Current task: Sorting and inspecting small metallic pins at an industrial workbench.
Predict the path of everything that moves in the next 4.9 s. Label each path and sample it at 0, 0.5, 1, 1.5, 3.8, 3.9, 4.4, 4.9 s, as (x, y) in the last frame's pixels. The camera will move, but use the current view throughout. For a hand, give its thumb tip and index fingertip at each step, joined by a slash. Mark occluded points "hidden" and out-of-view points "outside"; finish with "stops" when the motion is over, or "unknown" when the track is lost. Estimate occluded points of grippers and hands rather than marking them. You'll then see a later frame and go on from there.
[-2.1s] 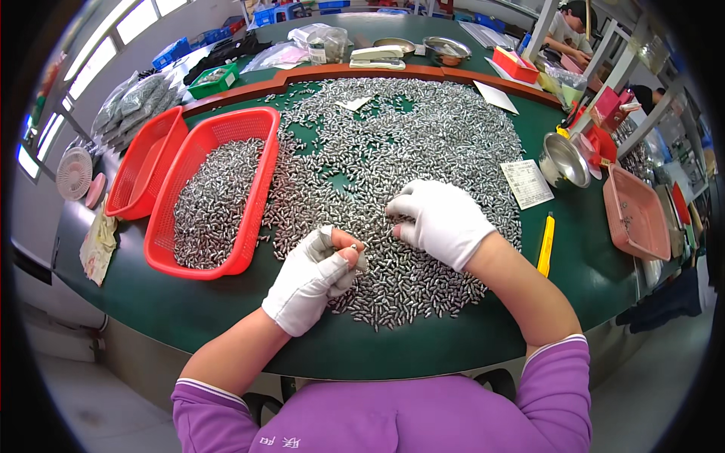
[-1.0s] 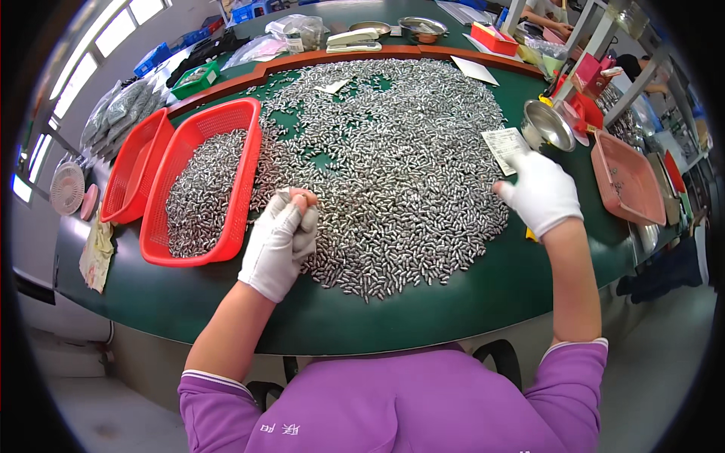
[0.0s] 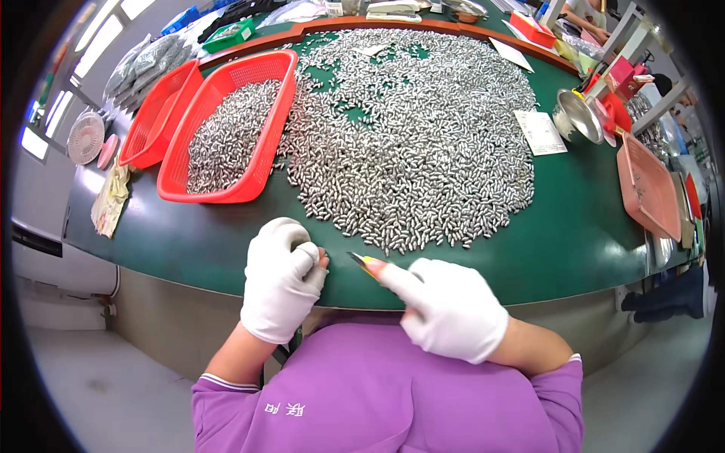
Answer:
yellow utility knife: (369, 266) (353, 262) (345, 262) (349, 269) (348, 271) (348, 270) (482, 184) (509, 178)
left hand: (319, 258)/(309, 259) (316, 263)/(312, 256) (317, 264)/(312, 260) (317, 263)/(313, 260) (315, 265)/(312, 262) (315, 264)/(311, 261) (309, 250)/(303, 244) (347, 136)/(348, 129)
right hand: (417, 305)/(380, 259) (384, 294)/(360, 259) (376, 294)/(354, 262) (378, 289)/(353, 264) (373, 298)/(347, 263) (372, 295)/(350, 265) (483, 201)/(468, 152) (485, 162)/(483, 139)

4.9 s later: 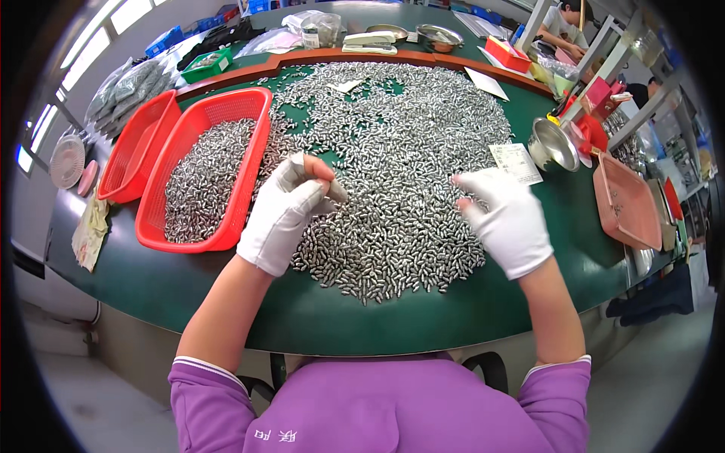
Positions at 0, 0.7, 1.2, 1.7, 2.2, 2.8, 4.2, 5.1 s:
yellow utility knife: (489, 225) (526, 215) stops
left hand: (326, 185)/(327, 178) (340, 204)/(335, 157) (337, 200)/(342, 172) (354, 218)/(355, 214) (348, 208)/(355, 213) (354, 216)/(357, 212) (343, 208)/(352, 212) (353, 219)/(356, 214)
right hand: (466, 205)/(464, 182) (377, 202)/(377, 196) (375, 188)/(373, 183) (364, 218)/(351, 201) (383, 206)/(388, 200) (360, 214)/(354, 204) (379, 208)/(375, 197) (370, 203)/(362, 188)

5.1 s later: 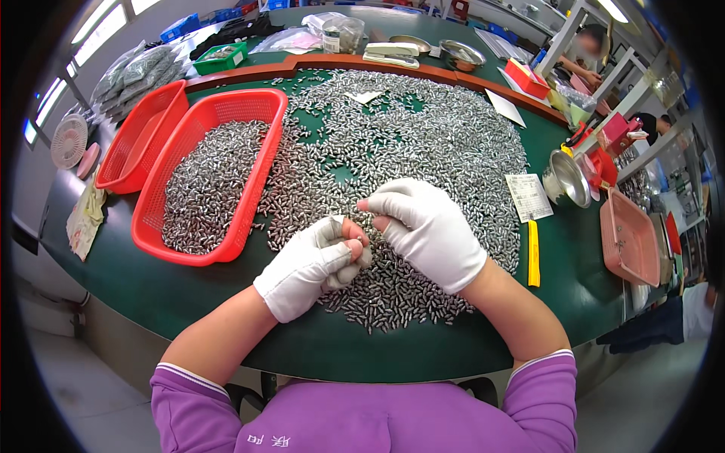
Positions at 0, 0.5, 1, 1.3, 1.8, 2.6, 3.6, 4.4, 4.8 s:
left hand: (360, 245)/(362, 238) (356, 237)/(356, 237) (360, 245)/(355, 244) (359, 238)/(358, 236) (348, 227)/(352, 230) (362, 243)/(363, 236) (359, 242)/(360, 236) (360, 240)/(364, 235) (355, 237)/(358, 235)
right hand: (377, 227)/(371, 211) (376, 228)/(377, 217) (378, 238)/(384, 228) (406, 219)/(409, 204) (389, 239)/(386, 225) (361, 235)/(355, 232) (367, 243)/(357, 226) (372, 227)/(375, 220) (381, 233)/(374, 212)

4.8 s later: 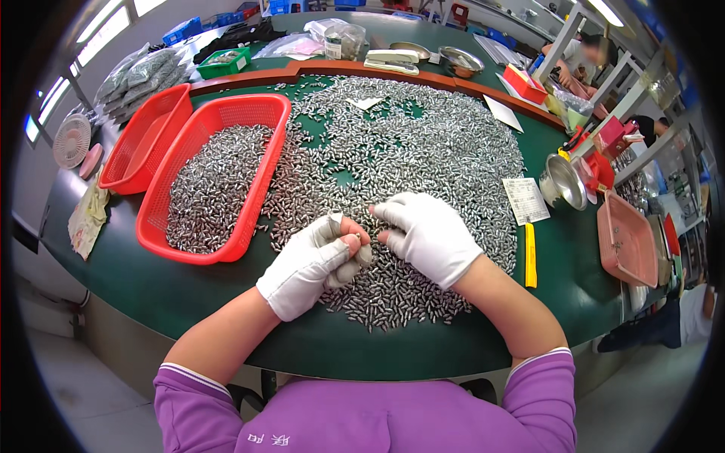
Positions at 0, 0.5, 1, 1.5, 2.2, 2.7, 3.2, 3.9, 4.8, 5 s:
right hand: (381, 235)/(375, 215) (374, 227)/(377, 220) (368, 232)/(361, 217) (373, 243)/(379, 238) (373, 228)/(363, 216) (367, 248)/(352, 227) (381, 234)/(386, 228) (364, 242)/(361, 230) (372, 230)/(366, 217) (367, 239)/(355, 222)

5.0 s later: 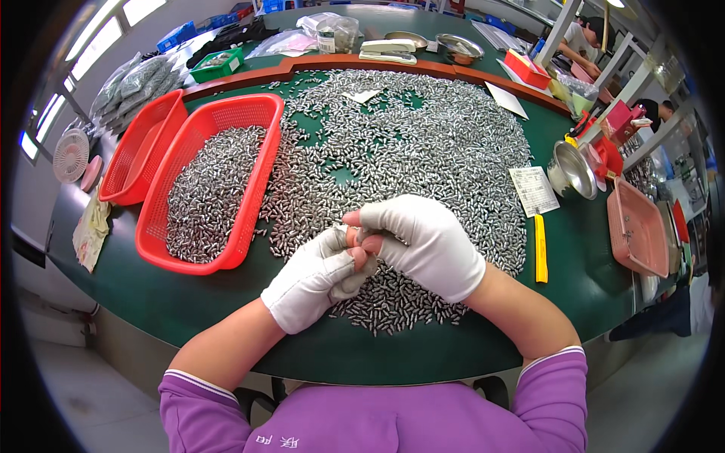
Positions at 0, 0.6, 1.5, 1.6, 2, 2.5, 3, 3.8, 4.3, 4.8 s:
left hand: (360, 251)/(364, 246) (356, 246)/(364, 246) (351, 241)/(353, 241) (354, 244)/(354, 243) (358, 249)/(355, 245) (352, 239)/(357, 239) (356, 244)/(359, 240) (352, 244)/(359, 236) (348, 237)/(352, 238) (351, 247)/(358, 236)
right hand: (366, 240)/(353, 223) (381, 232)/(387, 224) (371, 240)/(372, 229) (372, 244)/(374, 234) (387, 222)/(398, 216) (388, 244)/(390, 234) (370, 249)/(367, 234) (372, 240)/(370, 228) (383, 241)/(376, 221) (381, 229)/(382, 220)

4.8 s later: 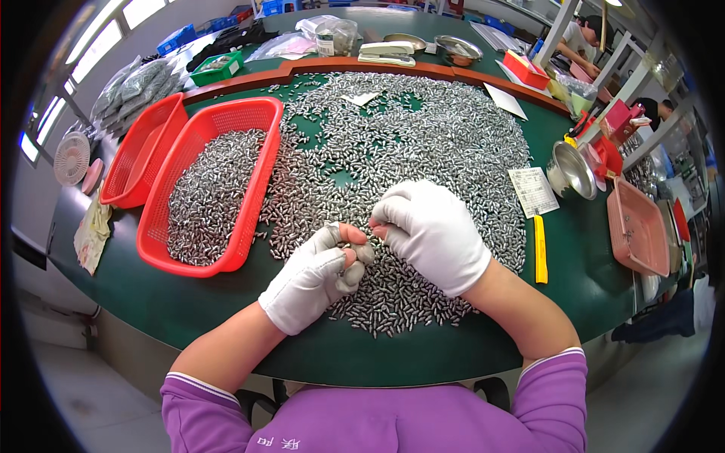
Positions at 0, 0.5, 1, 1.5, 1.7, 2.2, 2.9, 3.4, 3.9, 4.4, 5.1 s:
left hand: (350, 250)/(357, 239) (350, 244)/(356, 244) (351, 246)/(360, 246) (352, 251)/(359, 240) (352, 249)/(355, 240) (345, 236)/(353, 242) (348, 246)/(353, 239) (355, 245)/(358, 244) (350, 241)/(359, 242) (349, 247)/(357, 238) (345, 240)/(355, 239)
right hand: (380, 231)/(381, 222) (369, 246)/(383, 237) (380, 246)/(379, 234) (367, 242)/(367, 235) (363, 246)/(359, 235) (382, 242)/(387, 235) (377, 232)/(378, 223) (383, 233)/(375, 221) (384, 237)/(390, 230) (377, 238)/(379, 229) (377, 242)/(376, 229)

